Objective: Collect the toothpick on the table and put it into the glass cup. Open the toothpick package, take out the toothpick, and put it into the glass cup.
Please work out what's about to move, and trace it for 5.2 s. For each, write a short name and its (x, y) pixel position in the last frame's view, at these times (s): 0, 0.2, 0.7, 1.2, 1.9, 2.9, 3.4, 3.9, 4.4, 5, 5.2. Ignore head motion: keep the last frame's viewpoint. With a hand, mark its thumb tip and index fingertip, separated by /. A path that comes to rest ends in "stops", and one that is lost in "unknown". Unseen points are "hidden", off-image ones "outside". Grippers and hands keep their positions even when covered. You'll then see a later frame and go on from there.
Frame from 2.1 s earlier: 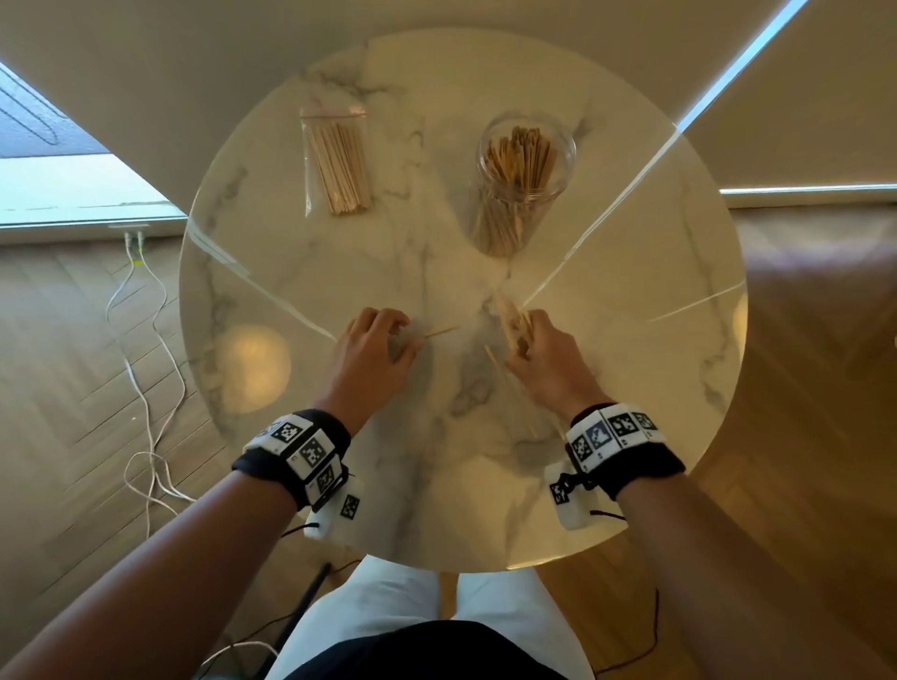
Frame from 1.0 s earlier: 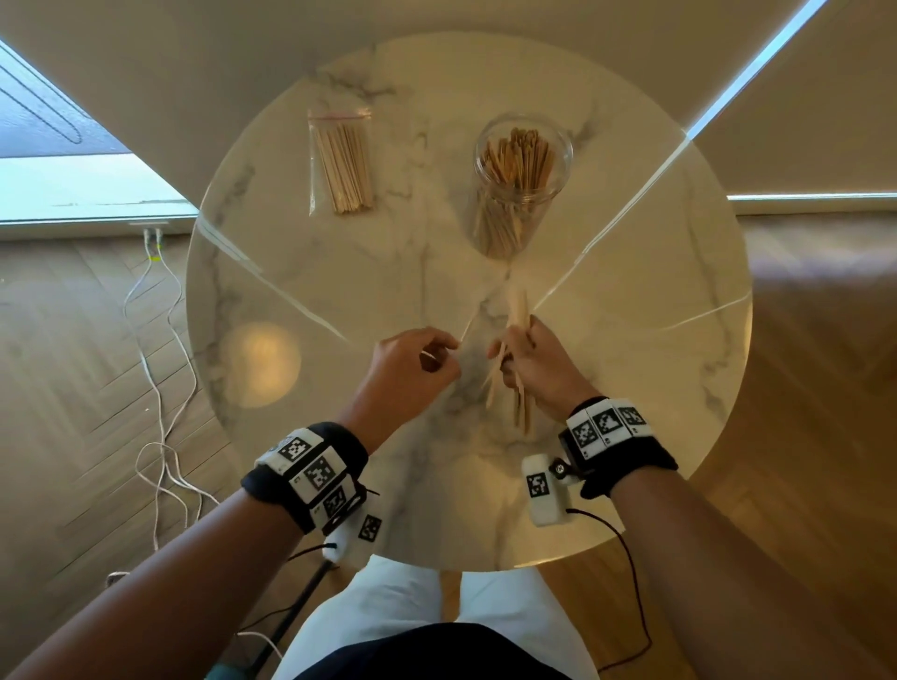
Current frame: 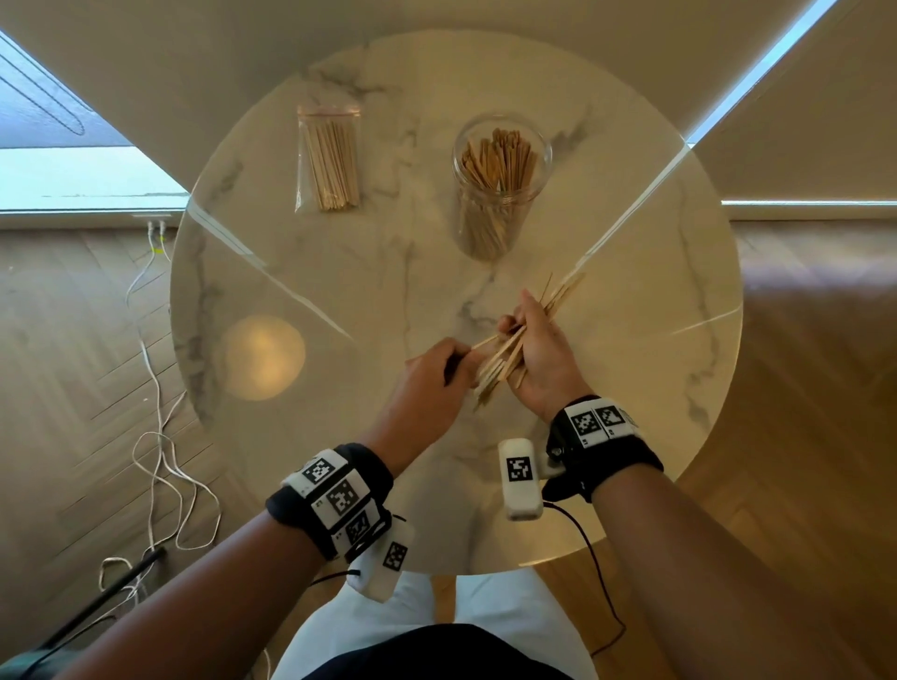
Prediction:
bunch of loose wooden toothpicks: (519, 341) (530, 333) (538, 339) (499, 356) (545, 61) (487, 150) (493, 166) (494, 172) (497, 169) hidden hidden
left hand: (479, 353)/(480, 366) (494, 358)/(489, 369) (486, 339)/(488, 313) (489, 231)/(503, 209) (523, 234)/(458, 127) (508, 222)/(460, 137) (507, 225)/(462, 139) (512, 222)/(463, 137) (509, 224)/(460, 137) (493, 233)/(453, 138) (429, 247)/(409, 192)
right hand: (522, 296)/(518, 322) (542, 289)/(530, 315) (543, 286)/(537, 325) (463, 354)/(491, 371) (508, 27)/(534, 46) (479, 154)/(485, 141) (498, 150)/(478, 151) (492, 164)/(481, 166) (492, 156)/(478, 157) (502, 156)/(469, 164) (491, 247)/(461, 233)

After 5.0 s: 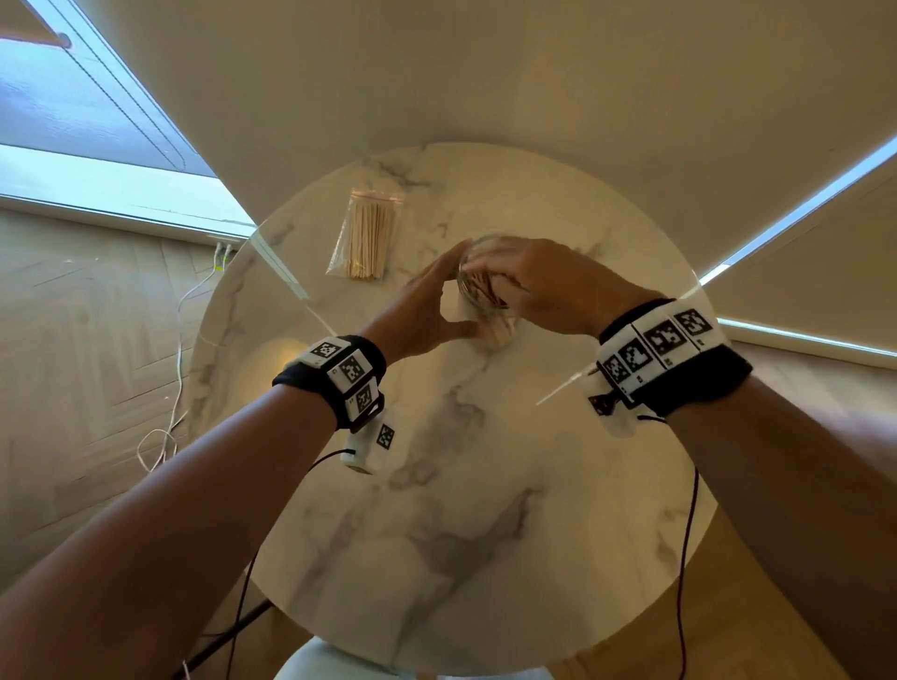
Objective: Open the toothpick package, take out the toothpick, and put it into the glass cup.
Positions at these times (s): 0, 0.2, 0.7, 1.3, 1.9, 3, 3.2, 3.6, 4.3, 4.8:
clear plastic zip bag: (366, 234) (366, 234) (356, 279) (361, 463) (413, 495) (408, 493) (416, 491) (422, 497) (439, 490) (437, 492)
bundle of packaged wooden toothpicks: (369, 238) (369, 238) (361, 283) (367, 467) (424, 492) (421, 487) (428, 483) (436, 485) (450, 473) (447, 475)
left hand: (485, 332)/(467, 244) (430, 329)/(424, 277) (356, 362)/(364, 319) (372, 473)/(372, 450) (408, 457)/(410, 467) (430, 459)/(399, 453) (429, 463)/(407, 452) (436, 474)/(399, 452) (479, 537)/(472, 458) (476, 489)/(440, 466)
right hand: (493, 276)/(468, 274) (465, 355)/(441, 336) (418, 628)/(405, 624) (413, 594)/(402, 586) (460, 490)/(457, 489) (430, 479)/(429, 492) (446, 480)/(438, 495) (461, 478)/(470, 495) (469, 480)/(484, 492) (456, 489)/(479, 473)

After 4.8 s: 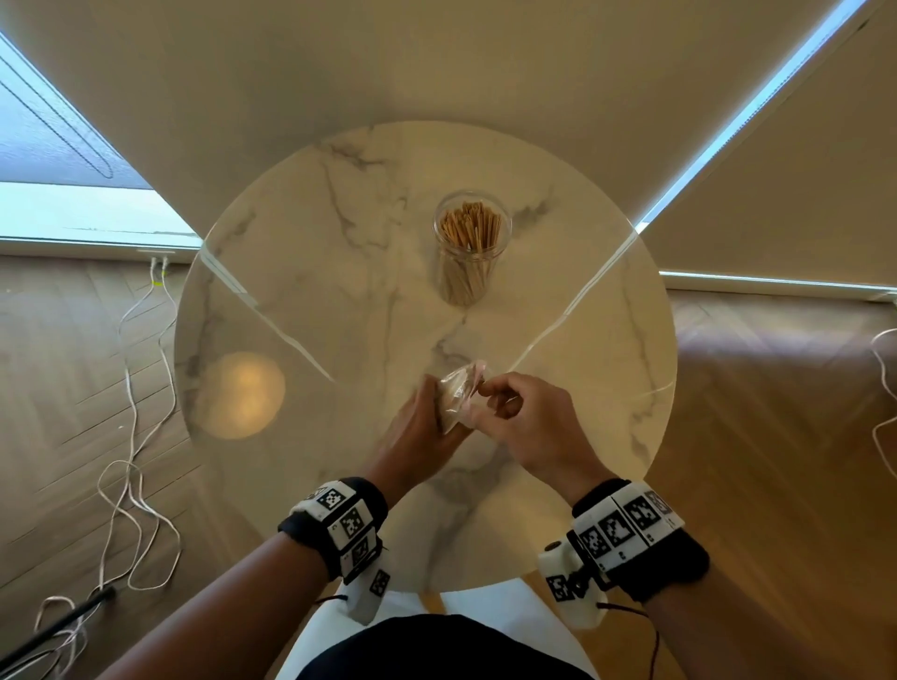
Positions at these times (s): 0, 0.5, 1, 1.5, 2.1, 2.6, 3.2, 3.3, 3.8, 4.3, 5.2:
clear plastic zip bag: (457, 397) (460, 412) (441, 401) (442, 408) (455, 411) (438, 416) (416, 414) stops
bundle of packaged wooden toothpicks: (454, 401) (464, 410) (440, 406) (457, 400) (498, 376) (560, 349) (519, 368) (516, 373) (555, 251) (472, 200) (452, 227)
left hand: (477, 416)/(442, 404) (468, 439)/(453, 414) (448, 423)/(427, 408) (460, 429)/(457, 394) (468, 437)/(450, 418) (457, 452)/(425, 395) (480, 370)/(482, 342) (478, 366)/(481, 343) (450, 309)/(432, 281) (487, 272)/(443, 200) (483, 274)/(447, 204)
right hand: (465, 408)/(482, 394) (450, 411)/(476, 366) (466, 408)/(467, 390) (438, 424)/(444, 387) (499, 348)/(473, 353) (570, 312)/(571, 329) (517, 317)/(525, 350) (515, 321)/(519, 353) (558, 195)/(564, 229) (448, 163)/(462, 199) (473, 227)/(448, 217)

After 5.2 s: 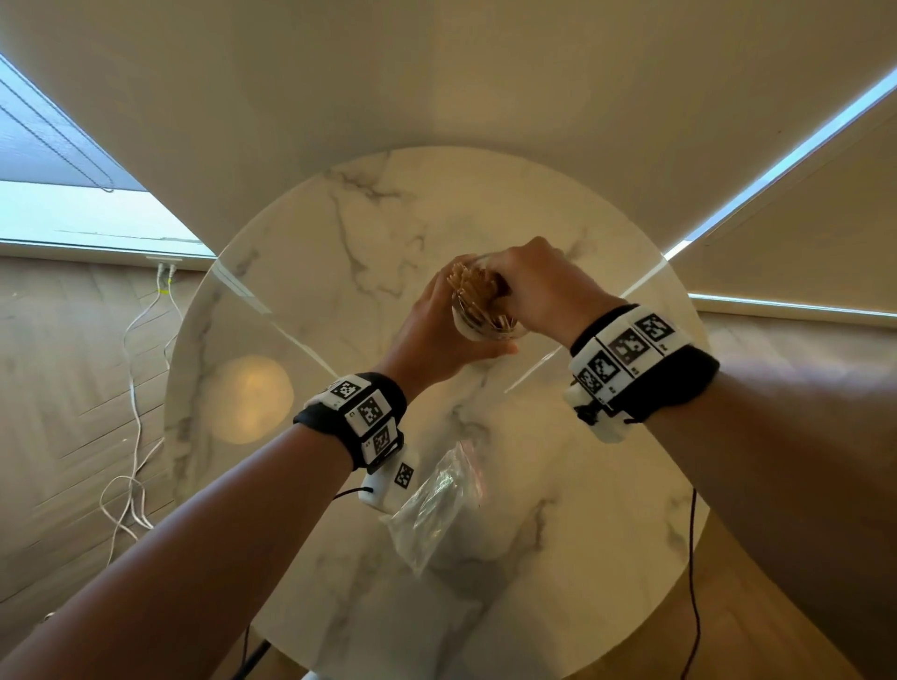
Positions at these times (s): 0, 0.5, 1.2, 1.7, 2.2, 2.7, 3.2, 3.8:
bundle of packaged wooden toothpicks: (476, 287) (481, 291) (483, 296) (481, 296) (479, 296) (490, 299) stops
left hand: (510, 349)/(472, 264) (511, 349)/(474, 265) (511, 350)/(470, 264) (512, 349)/(477, 273) (510, 350)/(471, 263) (508, 351)/(468, 266) (501, 335)/(466, 265) (470, 369)/(448, 303)
right hand: (502, 297)/(473, 283) (495, 307)/(488, 304) (504, 283)/(510, 285) (457, 300)/(467, 294) (493, 318)/(480, 317) (494, 296)/(482, 297) (467, 344)/(477, 286) (522, 425)/(510, 384)

